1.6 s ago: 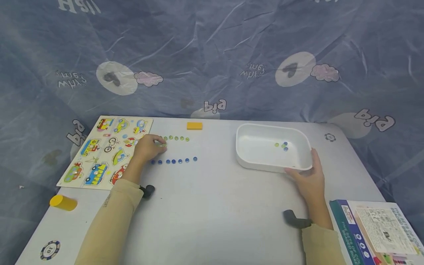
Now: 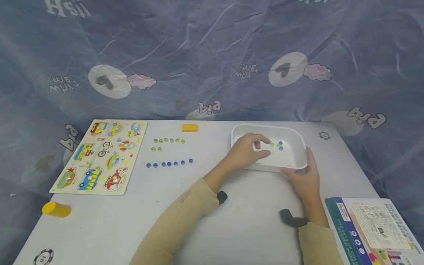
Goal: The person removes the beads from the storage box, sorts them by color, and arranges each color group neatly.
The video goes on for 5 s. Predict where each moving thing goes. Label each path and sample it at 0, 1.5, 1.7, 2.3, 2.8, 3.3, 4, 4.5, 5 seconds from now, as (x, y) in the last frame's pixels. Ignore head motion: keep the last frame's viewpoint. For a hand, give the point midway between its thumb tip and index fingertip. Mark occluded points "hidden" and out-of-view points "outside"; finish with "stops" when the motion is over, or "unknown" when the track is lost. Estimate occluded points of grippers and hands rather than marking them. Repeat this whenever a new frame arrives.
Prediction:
green glass bead: (272, 144) (272, 144) (271, 145) (281, 137) (228, 134) (166, 144) (165, 147) (167, 146) (164, 150)
left hand: (273, 146) (278, 145) (278, 147) (286, 137) (232, 135) (171, 146) (171, 148) (173, 147) (190, 142)

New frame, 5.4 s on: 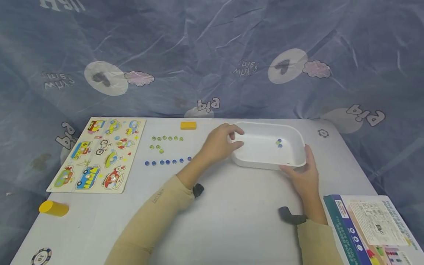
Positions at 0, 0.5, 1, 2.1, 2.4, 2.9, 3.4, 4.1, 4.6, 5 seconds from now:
green glass bead: (277, 143) (277, 143) (277, 143) (278, 142) (277, 142) (278, 143) (283, 136) (173, 138) (172, 145) (173, 145)
left hand: (248, 138) (295, 140) (284, 143) (285, 145) (282, 145) (283, 144) (287, 137) (178, 140) (177, 145) (178, 145)

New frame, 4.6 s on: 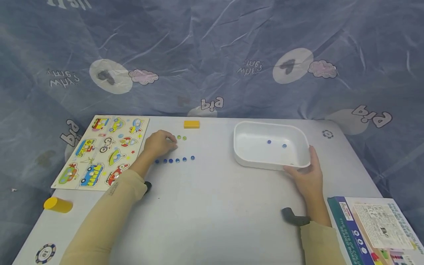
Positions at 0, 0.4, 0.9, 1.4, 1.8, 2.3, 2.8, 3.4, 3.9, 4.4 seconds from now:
left hand: (181, 144) (181, 144) (171, 148) (170, 150) (173, 146) (174, 144) (195, 139) (272, 147) (292, 153) (295, 161)

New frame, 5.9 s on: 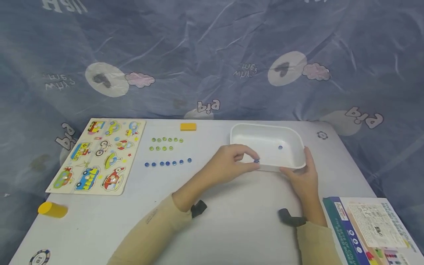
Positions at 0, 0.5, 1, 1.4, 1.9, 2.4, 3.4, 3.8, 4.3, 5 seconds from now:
blue glass bead: (256, 160) (170, 167) (143, 171) (142, 175) stops
left hand: (264, 163) (177, 170) (148, 173) (148, 176) (148, 176) (149, 174) (275, 156) (288, 157) (288, 163) (282, 170)

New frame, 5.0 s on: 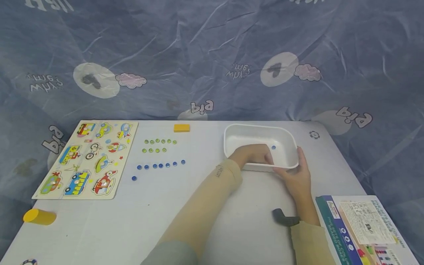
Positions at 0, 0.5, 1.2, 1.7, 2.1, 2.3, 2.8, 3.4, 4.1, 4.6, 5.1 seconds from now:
green glass bead: hidden (279, 146) (223, 156) (173, 149) stops
left hand: (275, 170) (284, 151) (228, 157) (180, 149) (177, 148) (176, 148) (177, 149) (182, 146) (262, 145) (279, 153) (279, 150)

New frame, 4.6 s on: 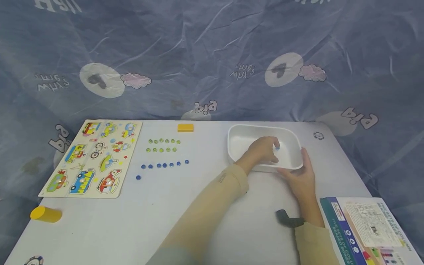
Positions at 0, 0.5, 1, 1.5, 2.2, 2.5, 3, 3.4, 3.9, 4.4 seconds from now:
blue glass bead: (278, 148) (278, 148) (284, 150) (292, 152) (229, 171) (191, 175) (154, 170) (149, 175) stops
left hand: (283, 153) (284, 151) (286, 156) (298, 156) (238, 173) (200, 176) (163, 173) (157, 176) stops

